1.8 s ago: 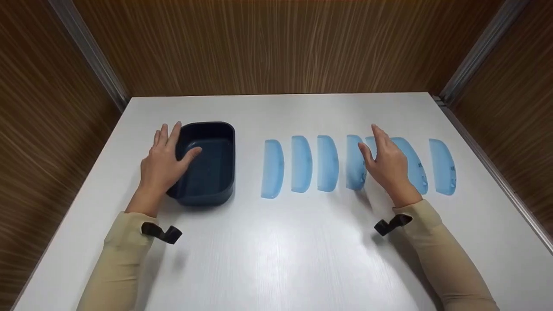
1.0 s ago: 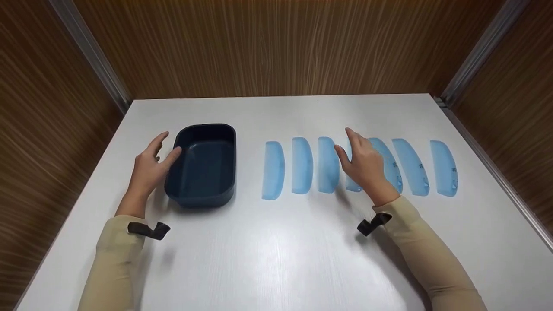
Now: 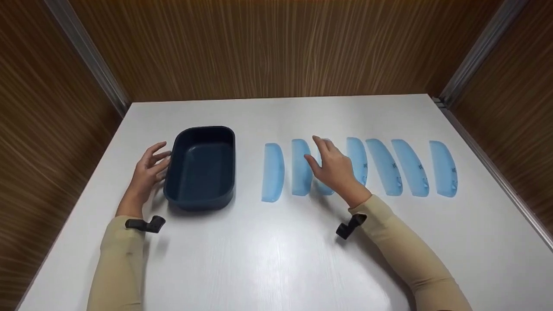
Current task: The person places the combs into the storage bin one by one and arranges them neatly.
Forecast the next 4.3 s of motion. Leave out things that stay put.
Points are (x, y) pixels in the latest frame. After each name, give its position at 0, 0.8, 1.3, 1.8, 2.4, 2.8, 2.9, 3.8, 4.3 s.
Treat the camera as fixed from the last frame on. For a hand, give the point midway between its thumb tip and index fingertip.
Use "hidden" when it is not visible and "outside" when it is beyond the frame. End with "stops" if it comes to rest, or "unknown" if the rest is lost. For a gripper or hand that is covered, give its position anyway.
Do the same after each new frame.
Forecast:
left hand: (173, 147) (176, 158) stops
right hand: (314, 144) (307, 152) (299, 159) (290, 159) (284, 157) (279, 161) (279, 163) (277, 165) (277, 160)

